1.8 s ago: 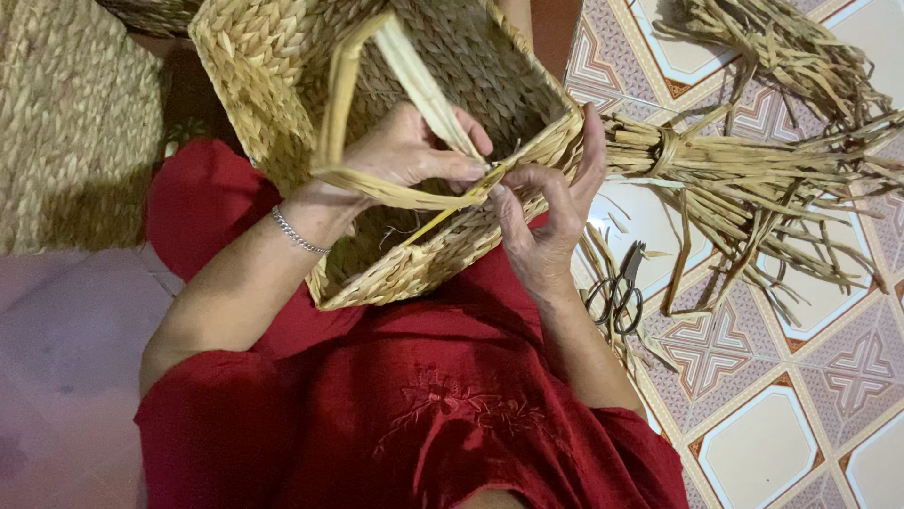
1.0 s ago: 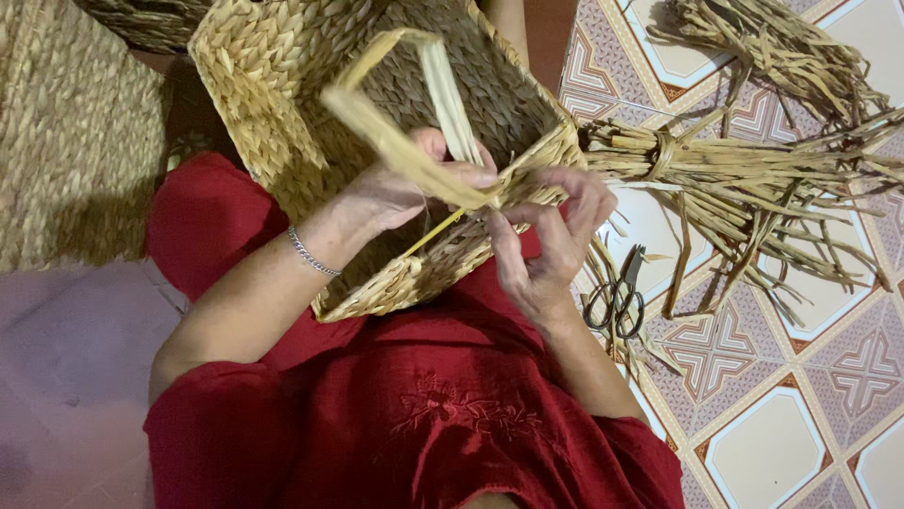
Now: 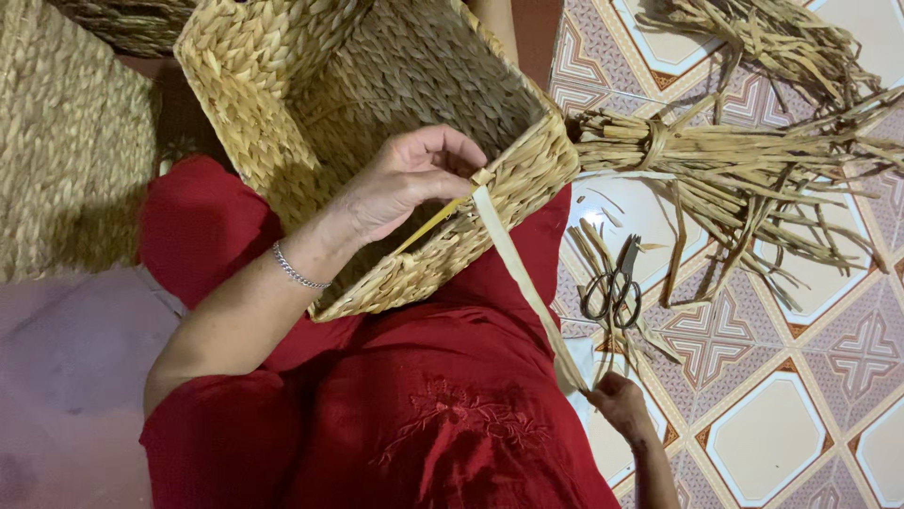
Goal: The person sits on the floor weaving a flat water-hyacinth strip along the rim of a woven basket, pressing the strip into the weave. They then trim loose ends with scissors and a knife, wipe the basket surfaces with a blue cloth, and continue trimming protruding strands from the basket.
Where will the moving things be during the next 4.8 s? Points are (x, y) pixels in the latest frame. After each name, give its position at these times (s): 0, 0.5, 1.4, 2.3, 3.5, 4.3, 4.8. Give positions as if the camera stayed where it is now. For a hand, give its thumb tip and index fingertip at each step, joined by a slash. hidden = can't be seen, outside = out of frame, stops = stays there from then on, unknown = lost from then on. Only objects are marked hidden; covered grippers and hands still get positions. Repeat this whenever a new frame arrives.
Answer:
flat pale water-hyacinth strip: (525, 283) (502, 249) (476, 242) (474, 242) (451, 311) (281, 112) (274, 114)
left hand: (467, 187)/(477, 163) (482, 172)/(475, 175) (478, 151)/(490, 144) (508, 125)/(503, 130) (460, 221)/(460, 197) (171, 61)/(184, 74) outside/(17, 59)
right hand: (585, 390)/(595, 393) (531, 279)/(529, 245) (473, 258)/(489, 274) (466, 263)/(478, 276) (490, 320)/(489, 308) (478, 187)/(544, 116) (482, 187)/(559, 112)

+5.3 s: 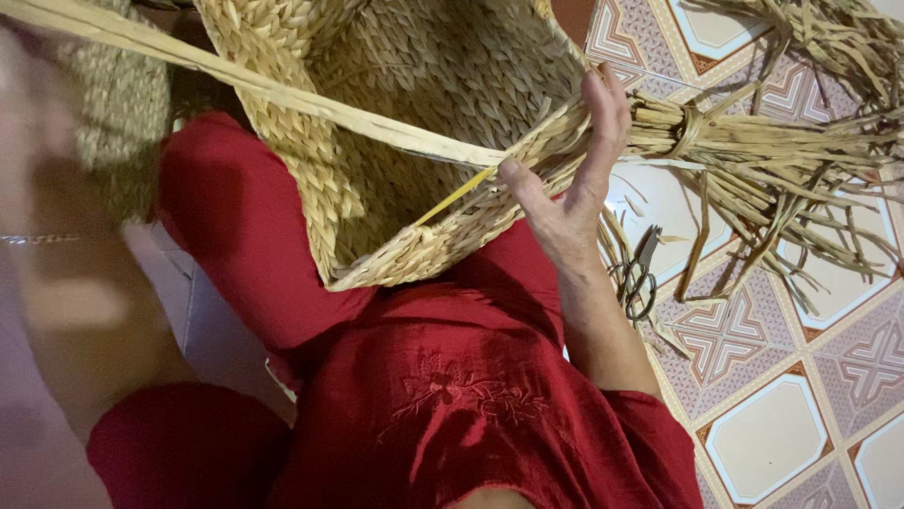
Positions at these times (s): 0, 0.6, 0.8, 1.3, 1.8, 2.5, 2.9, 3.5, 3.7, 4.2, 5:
flat pale water-hyacinth strip: (254, 82) (346, 69) (355, 71) (367, 69) (376, 65) (336, 118) (557, 241) (522, 220) (507, 196) (505, 228) (432, 243)
left hand: outside (481, 146)/(478, 125) (486, 150)/(481, 131) (495, 150)/(496, 126) (487, 146)/(493, 131) (463, 95)/(465, 96) (487, 160)/(496, 147) (474, 182)/(483, 154) (468, 184)/(470, 155) (473, 187)/(468, 158) (402, 170)/(400, 177)
right hand: (505, 167)/(591, 90) (499, 165)/(592, 90) (498, 167)/(590, 91) (502, 168)/(580, 100) (506, 167)/(536, 159) (574, 222)/(578, 222) (655, 334)/(656, 332) (559, 250)/(557, 227) (517, 220)/(526, 227) (499, 252)/(520, 269) (472, 211)/(465, 161)

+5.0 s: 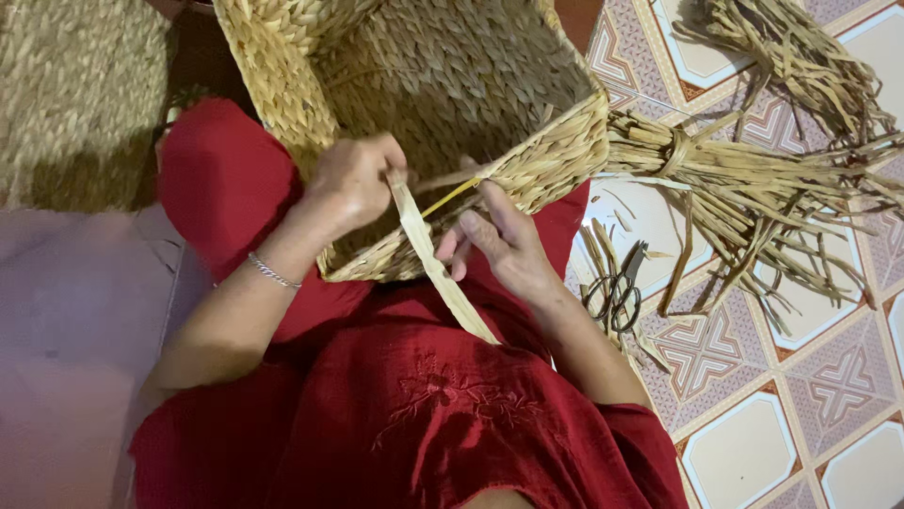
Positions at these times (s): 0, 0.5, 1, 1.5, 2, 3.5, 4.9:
flat pale water-hyacinth strip: (424, 247) (383, 154) (483, 240) (482, 241) (481, 326) (379, 117) (508, 231)
left hand: (398, 173)/(396, 180) (275, 73)/(300, 89) (447, 190)/(436, 159) (454, 199)/(462, 185) (475, 223)/(464, 179) (287, 67)/(292, 73) (475, 192)/(480, 163)
right hand: (468, 216)/(462, 167) (475, 218)/(468, 228) (481, 268)/(503, 286) (480, 265)/(503, 293) (479, 455)/(480, 407) (457, 242)/(465, 250) (508, 264)/(532, 281)

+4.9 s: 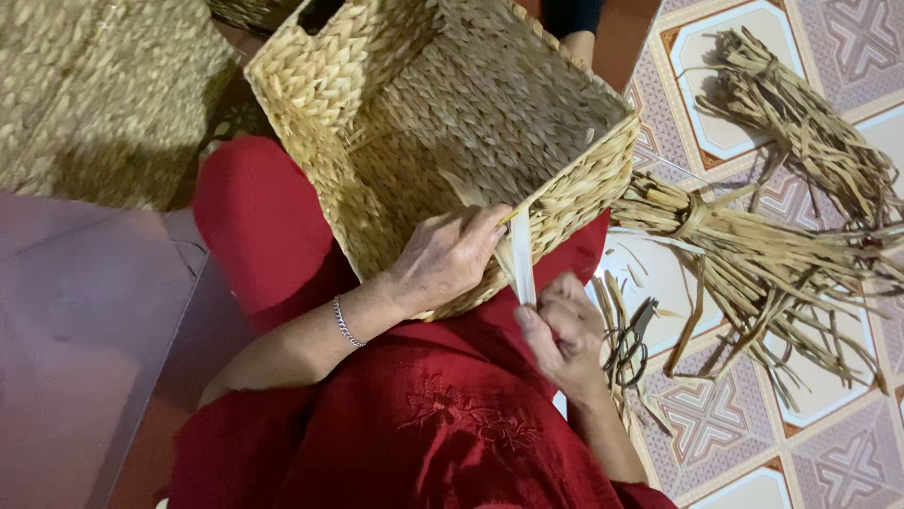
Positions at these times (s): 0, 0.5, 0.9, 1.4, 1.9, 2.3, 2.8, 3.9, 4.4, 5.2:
woven water-hyacinth basket: (441, 144) (436, 149) (435, 152) (433, 150) (430, 158) (434, 161) (432, 160) (435, 156) (436, 162) (430, 157)
flat pale water-hyacinth strip: (523, 276) (525, 299) (462, 393) (438, 251) (420, 174) (497, 288) (493, 293) (449, 270) (461, 232) (479, 356)
left hand: (495, 234)/(503, 209) (491, 229)/(496, 210) (508, 248)/(502, 228) (464, 204)/(471, 223) (330, 98)/(359, 103) (466, 260)/(467, 236) (461, 252)/(462, 231) (459, 220)/(459, 207) (430, 215)/(422, 225) (471, 218)/(471, 225)
right hand: (520, 307)/(541, 327) (515, 358)/(543, 366) (510, 493)/(463, 431) (505, 239)/(495, 215) (500, 266)/(497, 281) (481, 335)/(505, 337) (481, 343)/(506, 358) (479, 250)/(472, 252) (476, 290)/(489, 290) (460, 444)/(507, 422)

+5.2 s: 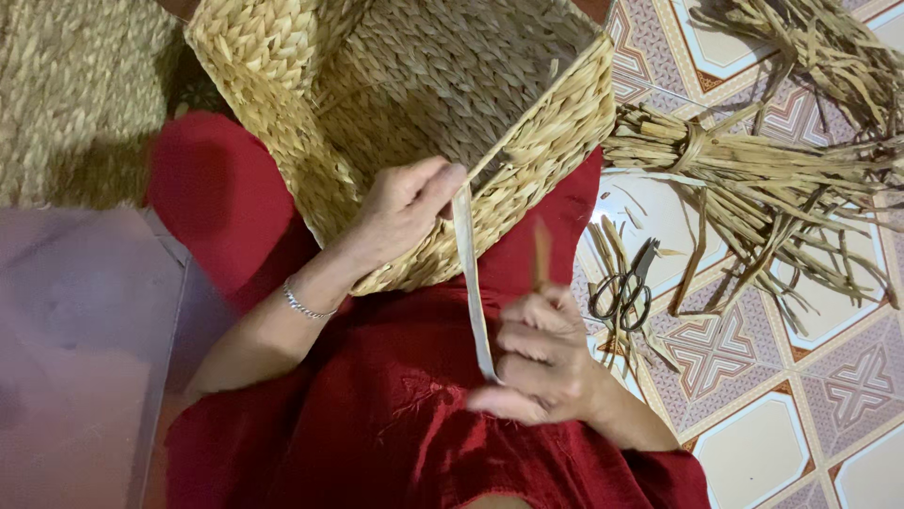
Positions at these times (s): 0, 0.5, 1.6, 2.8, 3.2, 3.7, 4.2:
woven water-hyacinth basket: (403, 113) (404, 111) (410, 113) (412, 114) (413, 111) (414, 113) (422, 116)
flat pale water-hyacinth strip: (477, 318) (397, 330) (430, 179) (476, 333) (382, 269) (401, 227) (454, 178)
left hand: (454, 176)/(456, 183) (443, 221)/(435, 204) (421, 198)/(413, 192) (459, 253)/(442, 196) (425, 190)/(426, 194) (435, 153)/(436, 163) (412, 194)/(407, 193)
right hand: (466, 406)/(512, 379) (467, 447)/(451, 374) (464, 241)/(480, 233) (470, 424)/(497, 385) (455, 281)/(452, 279) (458, 211)/(448, 201) (462, 228)/(478, 219)

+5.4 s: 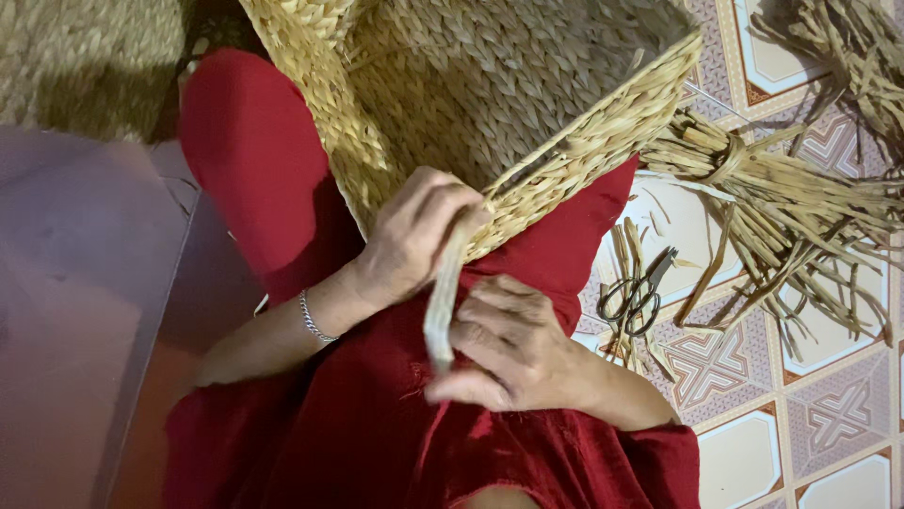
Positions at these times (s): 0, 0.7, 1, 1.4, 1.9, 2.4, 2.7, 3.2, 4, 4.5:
woven water-hyacinth basket: (466, 88) (468, 88) (473, 88) (476, 86) (475, 85) (475, 71) (484, 77) (482, 86) (486, 91) (489, 93)
flat pale water-hyacinth strip: (442, 304) (441, 212) (446, 100) (496, 162) (495, 163) (550, 255) (620, 300) (681, 274) (536, 187) (567, 199)
left hand: (483, 214)/(472, 191) (473, 148)/(479, 157) (436, 75)/(454, 116) (494, 211)/(479, 194) (502, 196)/(486, 194) (516, 166)/(497, 173) (514, 143)/(502, 155) (467, 171)/(474, 159) (464, 198)/(483, 185) (467, 199)/(484, 185)
right hand: (434, 404)/(456, 355) (495, 200)/(477, 179) (494, 195)/(495, 192) (492, 221)/(513, 211) (494, 256)/(525, 257) (578, 303)/(585, 278) (685, 354)/(647, 347) (794, 331)/(867, 311) (498, 215)/(493, 198) (509, 219)/(484, 198)

